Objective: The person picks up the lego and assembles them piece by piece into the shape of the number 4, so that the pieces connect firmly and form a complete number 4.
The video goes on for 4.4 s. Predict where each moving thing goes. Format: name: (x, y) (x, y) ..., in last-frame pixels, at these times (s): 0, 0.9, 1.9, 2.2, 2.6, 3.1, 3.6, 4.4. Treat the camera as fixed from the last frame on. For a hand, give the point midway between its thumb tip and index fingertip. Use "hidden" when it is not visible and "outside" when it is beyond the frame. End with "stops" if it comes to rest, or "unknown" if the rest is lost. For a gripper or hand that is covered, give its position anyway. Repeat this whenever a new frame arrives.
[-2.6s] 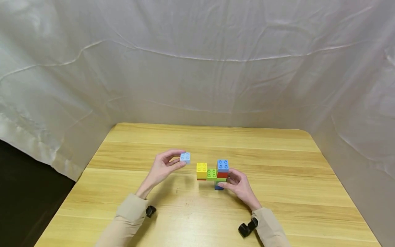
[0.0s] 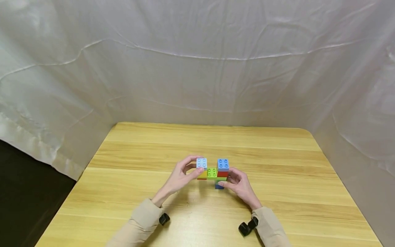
multicolored lego assembly: (212, 174) (213, 174) (213, 174) (213, 174) (214, 172) (215, 166) stops
blue square lego brick: (223, 165) (223, 165) (223, 164) (223, 165) (225, 157) (224, 148) stops
pale blue square lego brick: (202, 163) (202, 164) (202, 164) (201, 164) (205, 157) (205, 147) stops
right hand: (221, 177) (221, 177) (221, 176) (221, 177) (223, 174) (226, 166) stops

